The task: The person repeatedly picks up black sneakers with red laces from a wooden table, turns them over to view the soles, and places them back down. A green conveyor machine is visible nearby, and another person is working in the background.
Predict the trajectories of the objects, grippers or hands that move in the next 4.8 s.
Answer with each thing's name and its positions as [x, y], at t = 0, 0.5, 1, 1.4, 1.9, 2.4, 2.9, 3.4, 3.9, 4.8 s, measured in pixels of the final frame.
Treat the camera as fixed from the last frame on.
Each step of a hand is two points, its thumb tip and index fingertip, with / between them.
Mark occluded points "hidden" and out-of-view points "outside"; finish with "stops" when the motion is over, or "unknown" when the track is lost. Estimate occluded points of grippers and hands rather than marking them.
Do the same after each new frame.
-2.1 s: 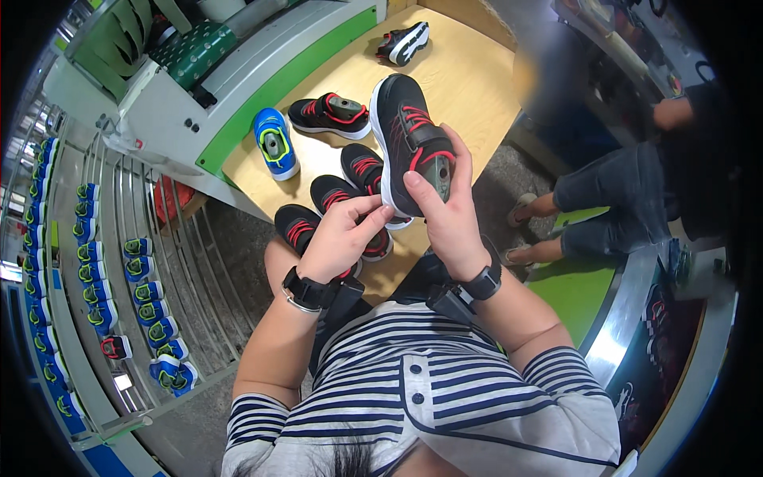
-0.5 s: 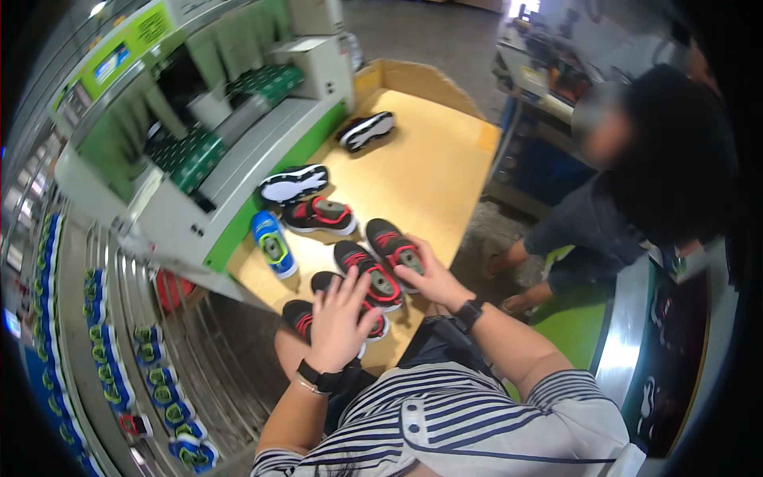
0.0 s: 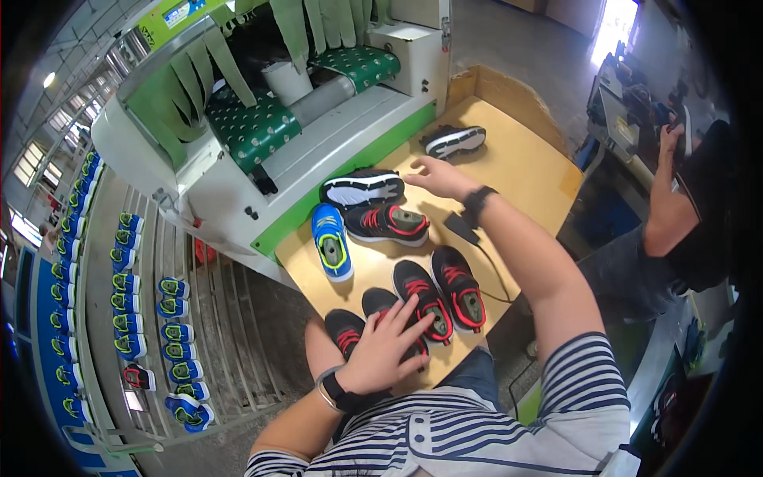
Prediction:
black sneaker with red laces: [459, 289] [459, 289] [459, 289] [459, 289] [459, 289] [459, 289] [459, 289] [459, 289] [459, 289] [410, 92]
black sneaker with red laces: [454, 141] [454, 141] [454, 141] [458, 149] [509, 268] [489, 270] stops
black sneaker with red laces: [362, 188] [385, 188] [422, 212] stops
black sneaker with red laces: hidden hidden hidden hidden [476, 142] [476, 142] [458, 139] [523, 207] [436, 308] [248, 102]
left hand: [427, 360]/[432, 315] [430, 362]/[436, 318] [430, 363]/[435, 320] [429, 362]/[435, 321] [427, 357]/[435, 316] [426, 358]/[433, 315] [425, 362]/[433, 321] [428, 357]/[436, 315] [389, 286]/[410, 237] [342, 209]/[317, 169]
right hand: [404, 179]/[416, 168] [408, 189]/[420, 184] [443, 213]/[435, 204] [453, 156]/[439, 146] [529, 305]/[527, 278] [508, 229]/[508, 224] [466, 159]/[479, 146] [546, 234]/[555, 211] [495, 255]/[503, 213] [426, 95]/[437, 58]

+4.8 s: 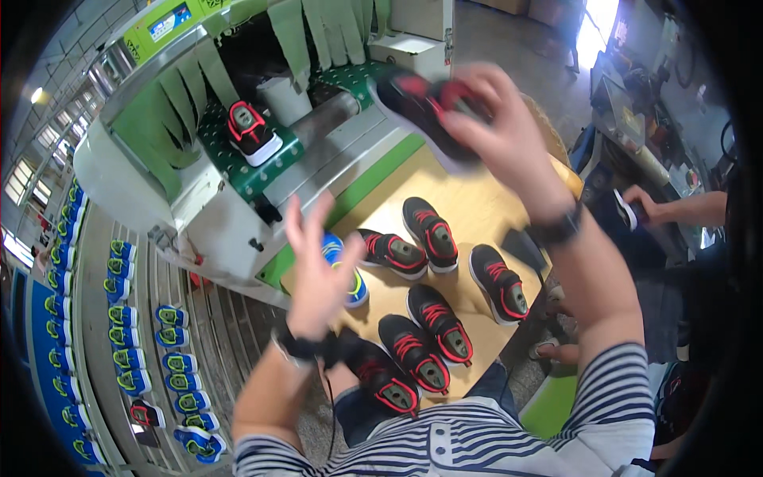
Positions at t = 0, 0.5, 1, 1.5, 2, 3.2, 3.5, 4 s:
black sneaker with red laces: [432, 117] [352, 63] [352, 63] hidden hidden hidden hidden hidden
black sneaker with red laces: [498, 284] [498, 284] [498, 284] [498, 284] [498, 284] [494, 308] [498, 312] [496, 316]
black sneaker with red laces: hidden [438, 169] [464, 181] [686, 266] [530, 264] [512, 286] stops
left hand: [358, 241]/[329, 198] [427, 361]/[416, 320] [423, 354]/[412, 316] [444, 354]/[432, 305] [441, 375]/[427, 328] [441, 369]/[429, 325] stops
right hand: [448, 120]/[457, 80] [409, 129]/[407, 97] [483, 204]/[480, 153] [692, 233]/[724, 202] [541, 254]/[527, 236] [503, 334]/[526, 292] [510, 341]/[532, 295] [500, 353]/[533, 308]

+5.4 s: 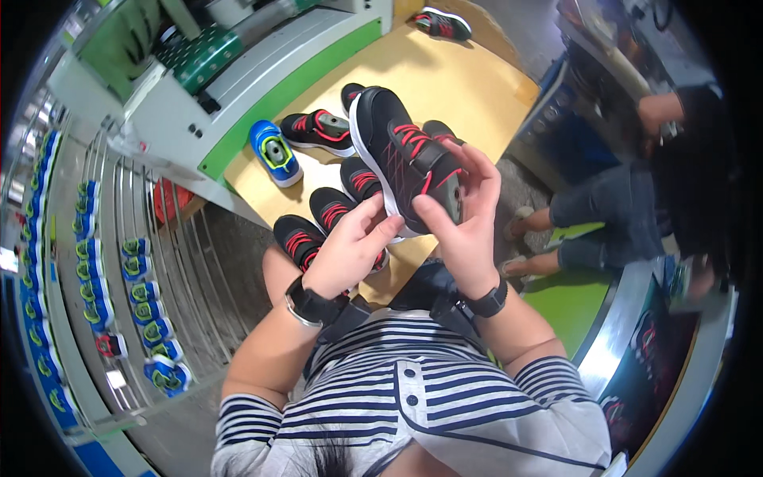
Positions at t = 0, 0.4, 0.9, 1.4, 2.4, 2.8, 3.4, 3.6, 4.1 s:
black sneaker with red laces: [405, 159] [408, 174] [408, 184] [408, 184] [413, 183] [417, 184] [370, 207] [371, 208] [423, 179]
left hand: [400, 221]/[405, 193] [394, 215]/[416, 205] [394, 222]/[411, 220] [396, 227]/[413, 220] [400, 232]/[415, 216] [405, 240]/[416, 212] [335, 172]/[372, 173] [352, 173]/[377, 173] [381, 220]/[370, 176]
right hand: [422, 198]/[462, 143] [413, 189]/[427, 144] [413, 197]/[422, 157] [411, 198]/[424, 157] [419, 199]/[431, 158] [420, 211]/[436, 166] [425, 234]/[444, 177] [400, 260]/[404, 198] [448, 183]/[458, 150]

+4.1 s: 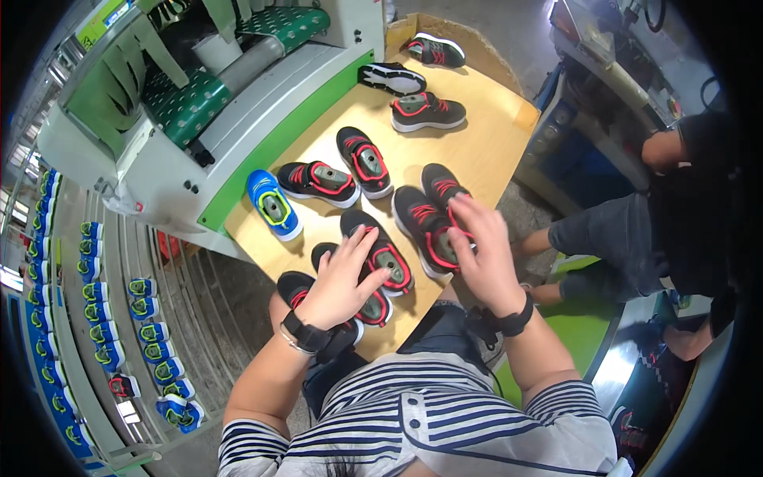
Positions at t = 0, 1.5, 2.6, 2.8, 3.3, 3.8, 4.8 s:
black sneaker with red laces: [424, 230] [421, 243] [421, 243] [421, 243] [418, 229] outside [278, 4]
black sneaker with red laces: [447, 194] [441, 201] [249, 15] [249, 15] [249, 15] [249, 15] hidden
black sneaker with red laces: [391, 79] [391, 79] [378, 112] [345, 190] [174, 101] [175, 85] [169, 76]
black sneaker with red laces: [428, 113] [175, 94] [165, 78] [165, 78] [165, 78] [165, 78] hidden
left hand: [384, 275]/[371, 229] [190, 77]/[165, 89] [275, 187]/[265, 158] [298, 189]/[339, 164] [207, 105]/[157, 107] [210, 95]/[155, 97] [285, 196]/[259, 150]
right hand: [450, 235]/[460, 199] [459, 224]/[471, 184] [416, 148]/[404, 105] [409, 177]/[389, 119] [430, 256]/[442, 209] [308, 2]/outside [466, 92]/[463, 85]

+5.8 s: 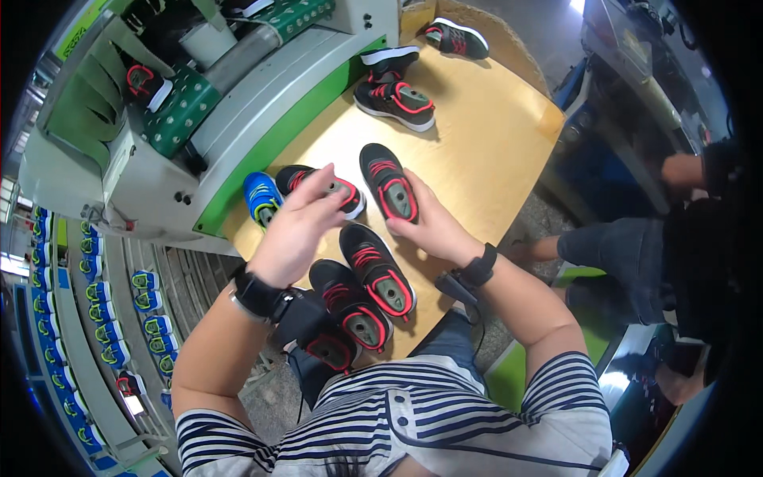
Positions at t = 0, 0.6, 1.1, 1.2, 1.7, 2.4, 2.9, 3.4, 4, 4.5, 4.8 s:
black sneaker with red laces: [389, 186] [359, 145] [351, 142] [351, 149] [345, 164] stops
black sneaker with red laces: [395, 104] [395, 104] [395, 104] [395, 104] [369, 129] [360, 128] [358, 129] [354, 128] outside outside outside
black sneaker with red laces: [390, 63] [390, 63] [390, 63] [390, 63] [390, 63] [359, 58] [162, 75] [157, 79] [157, 79] [157, 79] hidden
black sneaker with red laces: hidden hidden hidden hidden hidden hidden [369, 88] [369, 88] [369, 88] [428, 158] [280, 203]
left hand: [339, 199]/[335, 172] [315, 281]/[320, 249] [326, 282]/[328, 249] [331, 284]/[333, 253] [333, 230]/[334, 198] [358, 162]/[296, 107] [170, 79]/[141, 64] [312, 187]/[286, 142] [333, 231]/[310, 173] [316, 193]/[287, 154] [345, 229]/[284, 159]
right hand: [391, 216]/[402, 172] [394, 162]/[393, 121] [382, 167]/[389, 119] [371, 172]/[374, 130] [378, 137]/[384, 111] [363, 81]/[384, 59] [376, 149]/[383, 115] [376, 150]/[370, 104] [280, 6]/outside [447, 160]/[459, 112] [374, 298]/[395, 184]

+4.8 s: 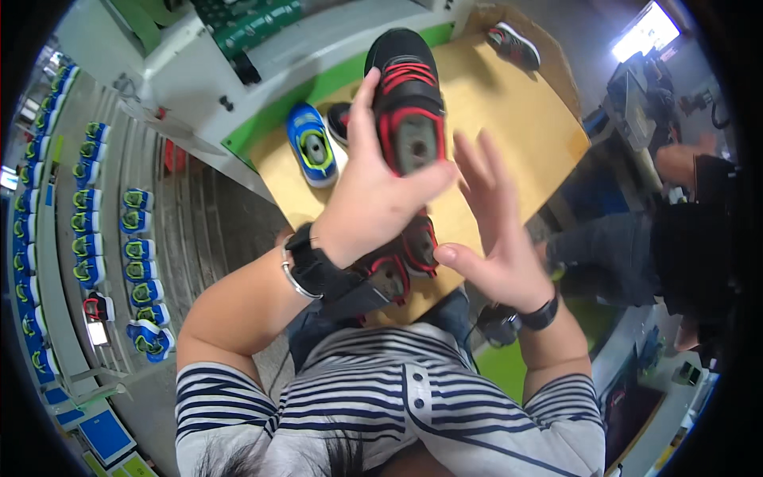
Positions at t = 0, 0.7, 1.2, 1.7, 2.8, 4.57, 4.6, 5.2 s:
black sneaker with red laces: [514, 47] [514, 47] [514, 47] [514, 47] [514, 47] outside outside outside
black sneaker with red laces: [408, 105] outside outside outside outside hidden hidden hidden
black sneaker with red laces: [418, 244] [484, 10] outside outside outside hidden hidden hidden
black sneaker with red laces: hidden hidden [461, 34] [471, 54] [409, 236] [481, 121] [481, 76] outside
left hand: [443, 156]/[376, 83] outside [326, 149]/[312, 107] [324, 151]/[312, 109] [321, 149]/[314, 109] outside outside [274, 186]/[270, 154]
right hand: [435, 236]/[477, 138] [505, 31]/[522, 9] [438, 96]/[442, 67] [447, 82]/[471, 49] [529, 92]/[545, 88] [500, 127]/[517, 86] [502, 85]/[520, 47] [429, 103]/[443, 76]

